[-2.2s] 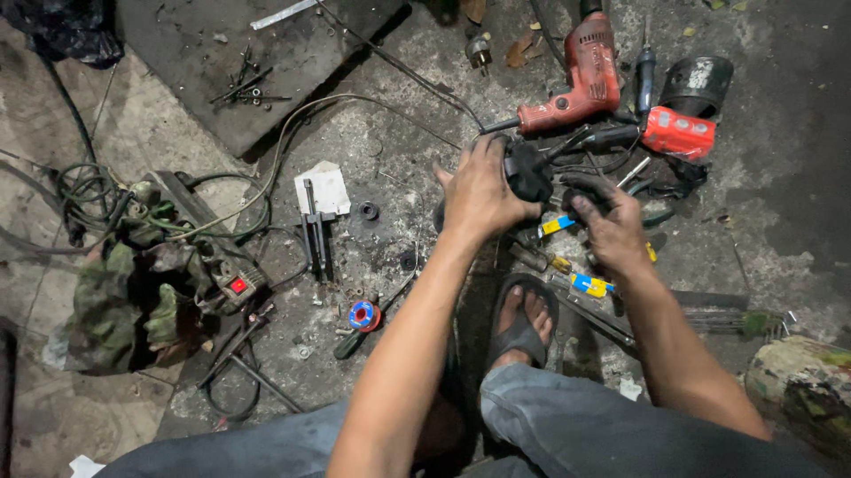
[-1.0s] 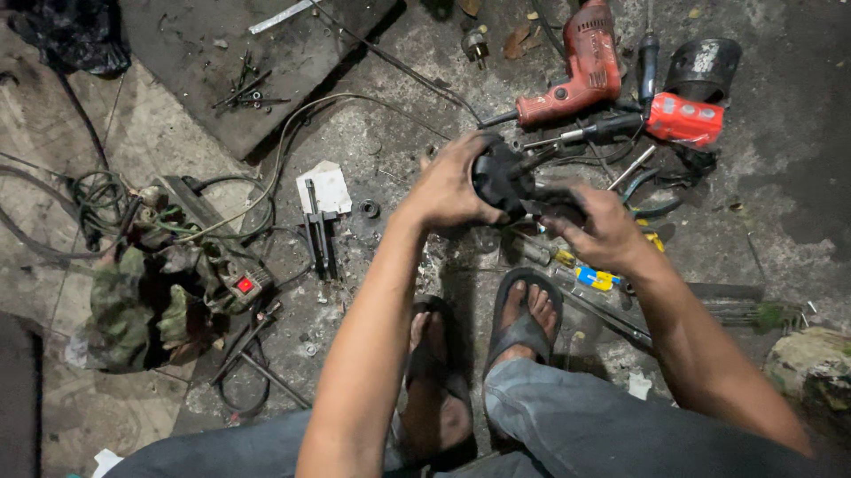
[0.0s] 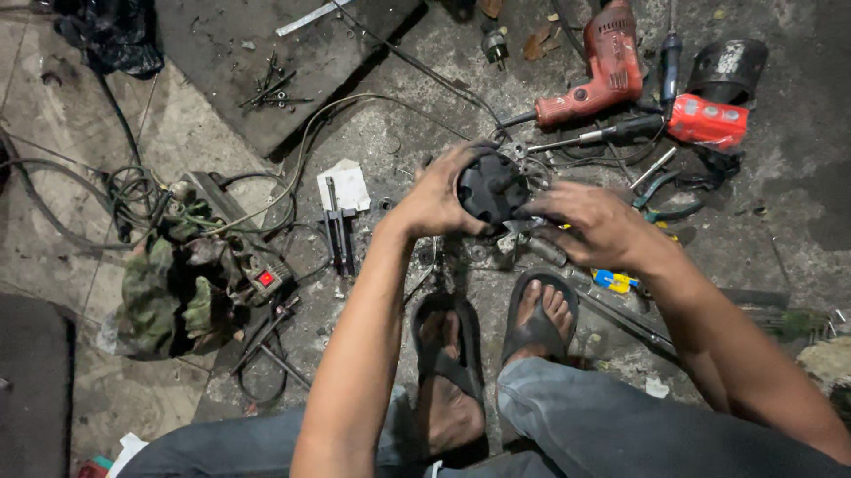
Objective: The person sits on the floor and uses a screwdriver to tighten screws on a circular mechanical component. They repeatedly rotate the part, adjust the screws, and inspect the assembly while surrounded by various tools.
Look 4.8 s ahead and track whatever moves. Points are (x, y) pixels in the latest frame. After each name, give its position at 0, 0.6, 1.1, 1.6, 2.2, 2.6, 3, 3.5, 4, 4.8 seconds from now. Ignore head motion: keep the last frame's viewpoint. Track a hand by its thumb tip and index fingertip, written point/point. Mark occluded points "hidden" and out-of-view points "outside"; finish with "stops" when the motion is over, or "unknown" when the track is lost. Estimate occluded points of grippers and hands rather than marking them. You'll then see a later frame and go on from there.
round black motor assembly with shaft: (488, 190) (468, 209) (464, 210) (470, 199) (474, 196) (474, 196) (472, 197) (470, 198) (463, 202) (462, 170)
red-handled screwdriver: (548, 222) hidden hidden hidden (524, 184) (521, 183) (529, 177) (513, 181) hidden hidden
left hand: (484, 234)/(485, 152) (450, 252)/(463, 155) (509, 238)/(420, 209) (466, 239)/(449, 162) (470, 242)/(452, 150) (470, 243)/(454, 149) (466, 241)/(452, 151) (468, 243)/(452, 151) (490, 247)/(418, 176) (474, 206)/(423, 140)
right hand: (544, 236)/(525, 209) (588, 234)/(584, 190) (583, 234)/(583, 194) (564, 212)/(564, 173) (510, 190)/(505, 163) (513, 181)/(507, 153) (526, 191)/(514, 151) (515, 189)/(503, 160) (576, 173)/(573, 142) (558, 183)/(552, 151)

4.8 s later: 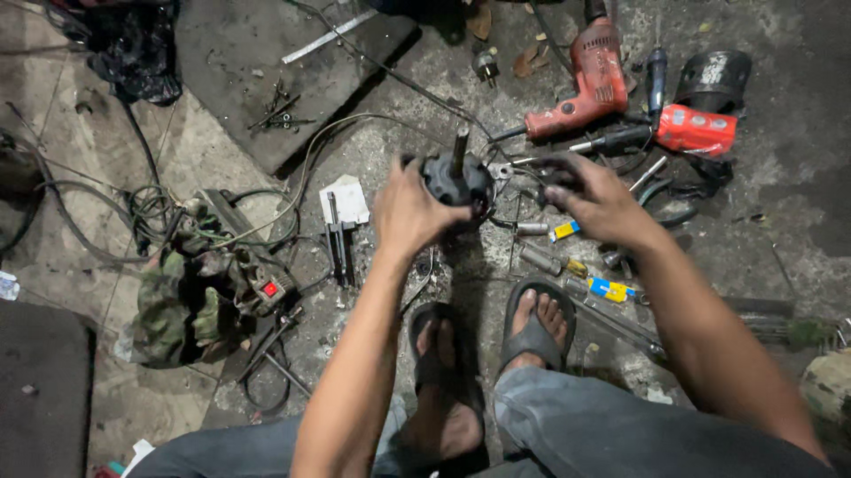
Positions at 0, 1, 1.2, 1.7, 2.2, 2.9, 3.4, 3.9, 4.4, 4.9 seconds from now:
round black motor assembly with shaft: (456, 183) (494, 160) (494, 160) (493, 162) (486, 164) (488, 163) (482, 165) stops
left hand: (468, 218)/(419, 156) (495, 194)/(473, 122) (493, 195)/(473, 123) (494, 198)/(472, 125) (487, 198)/(468, 124) (483, 201)/(466, 125) (479, 202)/(454, 129) (483, 208)/(462, 134) stops
right hand: (549, 194)/(543, 164) (560, 185)/(557, 148) (553, 178)/(546, 150) (548, 180)/(539, 154) (582, 165)/(574, 133) (544, 180)/(534, 152) (548, 183)/(544, 147) (532, 187)/(530, 159) (574, 157)/(571, 133) (532, 190)/(529, 157)

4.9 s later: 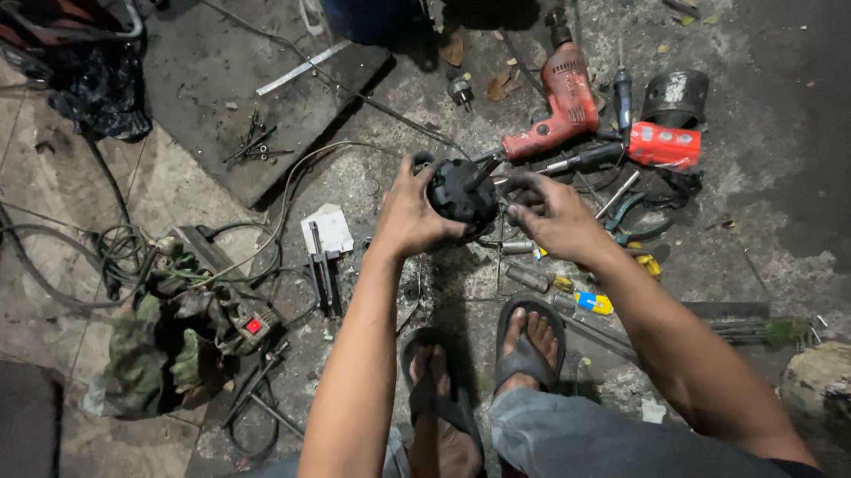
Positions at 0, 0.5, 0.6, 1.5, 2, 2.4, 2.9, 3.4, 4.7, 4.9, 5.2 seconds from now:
round black motor assembly with shaft: (461, 195) (462, 195) (463, 196) (460, 196) (461, 196) (457, 198) (467, 203) (473, 206) (467, 214) (462, 221) (439, 243)
red-handled screwdriver: hidden hidden hidden (543, 213) (542, 212) (561, 257) (554, 255) (560, 261) (604, 264) (611, 265) (610, 274)
left hand: (465, 234)/(440, 164) (464, 233)/(440, 164) (465, 232)/(440, 163) (463, 236)/(440, 162) (465, 234)/(441, 165) (469, 238)/(418, 176) (482, 241)/(420, 182) (488, 244)/(424, 185) (481, 254)/(415, 195) (481, 256)/(413, 199) (466, 272)/(403, 231)
right hand: (512, 210)/(507, 178) (555, 180)/(548, 150) (542, 198)/(532, 166) (520, 211)/(512, 180) (527, 198)/(522, 173) (524, 213)/(526, 176) (505, 204)/(505, 176) (510, 208)/(509, 186) (560, 186)/(557, 159) (575, 201)/(575, 172) (554, 232)/(552, 204)

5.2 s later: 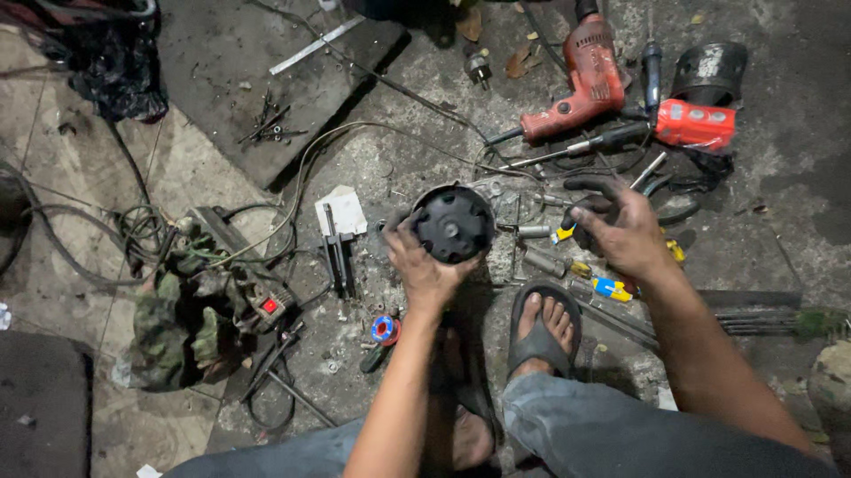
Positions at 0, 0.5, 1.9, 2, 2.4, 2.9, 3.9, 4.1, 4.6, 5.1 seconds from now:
round black motor assembly with shaft: (453, 226) (450, 233) (533, 234) (533, 234) (531, 234) (518, 231) (512, 230) (505, 231) (509, 230) (500, 231)
red-handled screwdriver: (631, 259) (628, 275) (653, 257) (653, 258) (645, 258) (644, 263) hidden hidden hidden hidden
left hand: (480, 255)/(417, 213) (453, 277)/(429, 196) (557, 270)/(518, 216) (558, 269)/(519, 216) (560, 268)/(517, 216) (546, 269)/(495, 212) (536, 272)/(486, 210) (530, 273)/(481, 210) (531, 272)/(477, 207) (522, 269)/(472, 210)
right hand: (574, 214)/(572, 186) (582, 218)/(581, 187) (592, 213)/(585, 195) (590, 215)/(583, 198) (583, 216)/(574, 195) (588, 214)/(577, 184) (601, 182)/(589, 156) (576, 215)/(561, 179) (557, 218)/(543, 191) (560, 219)/(542, 182)

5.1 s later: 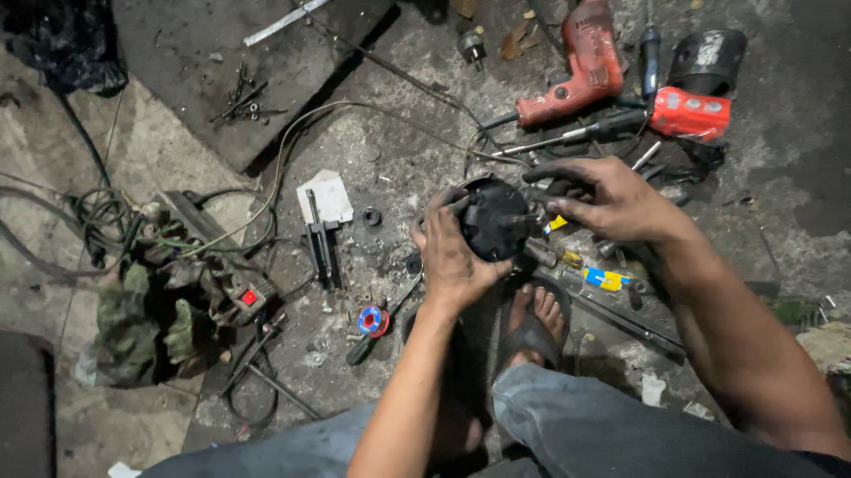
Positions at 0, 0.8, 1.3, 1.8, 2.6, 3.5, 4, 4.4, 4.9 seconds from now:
round black motor assembly with shaft: (492, 219) (495, 217) (464, 218) (450, 209) (446, 207) (450, 191) (449, 214) stops
left hand: (514, 259)/(464, 198) (507, 265)/(471, 193) (465, 266)/(450, 183) (485, 254)/(398, 214) (461, 256)/(409, 172) (468, 227)/(424, 172) (460, 232)/(407, 222) (461, 221)/(419, 207) (465, 221)/(424, 210)
right hand: (554, 208)/(536, 169) (558, 193)/(543, 166) (551, 211)/(543, 179) (502, 214)/(505, 193) (522, 239)/(518, 218) (538, 237)/(536, 216) (548, 223)/(534, 196) (507, 195)/(486, 171) (490, 194)/(472, 180)

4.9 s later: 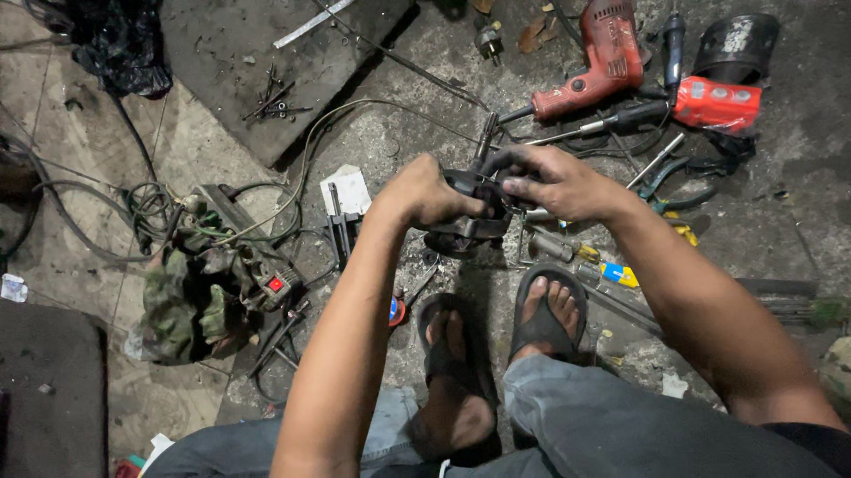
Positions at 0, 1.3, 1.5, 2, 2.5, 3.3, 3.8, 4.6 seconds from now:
red-handled screwdriver: (535, 203) (540, 216) (549, 223) (573, 240) (588, 245) (570, 247) (584, 249) (616, 242)
right hand: (506, 187)/(489, 173) (509, 187)/(495, 169) (557, 131)/(540, 110) (506, 197)/(499, 171) (525, 167)/(515, 153) (503, 197)/(495, 181) (511, 201)/(496, 177) (537, 181)/(529, 149)

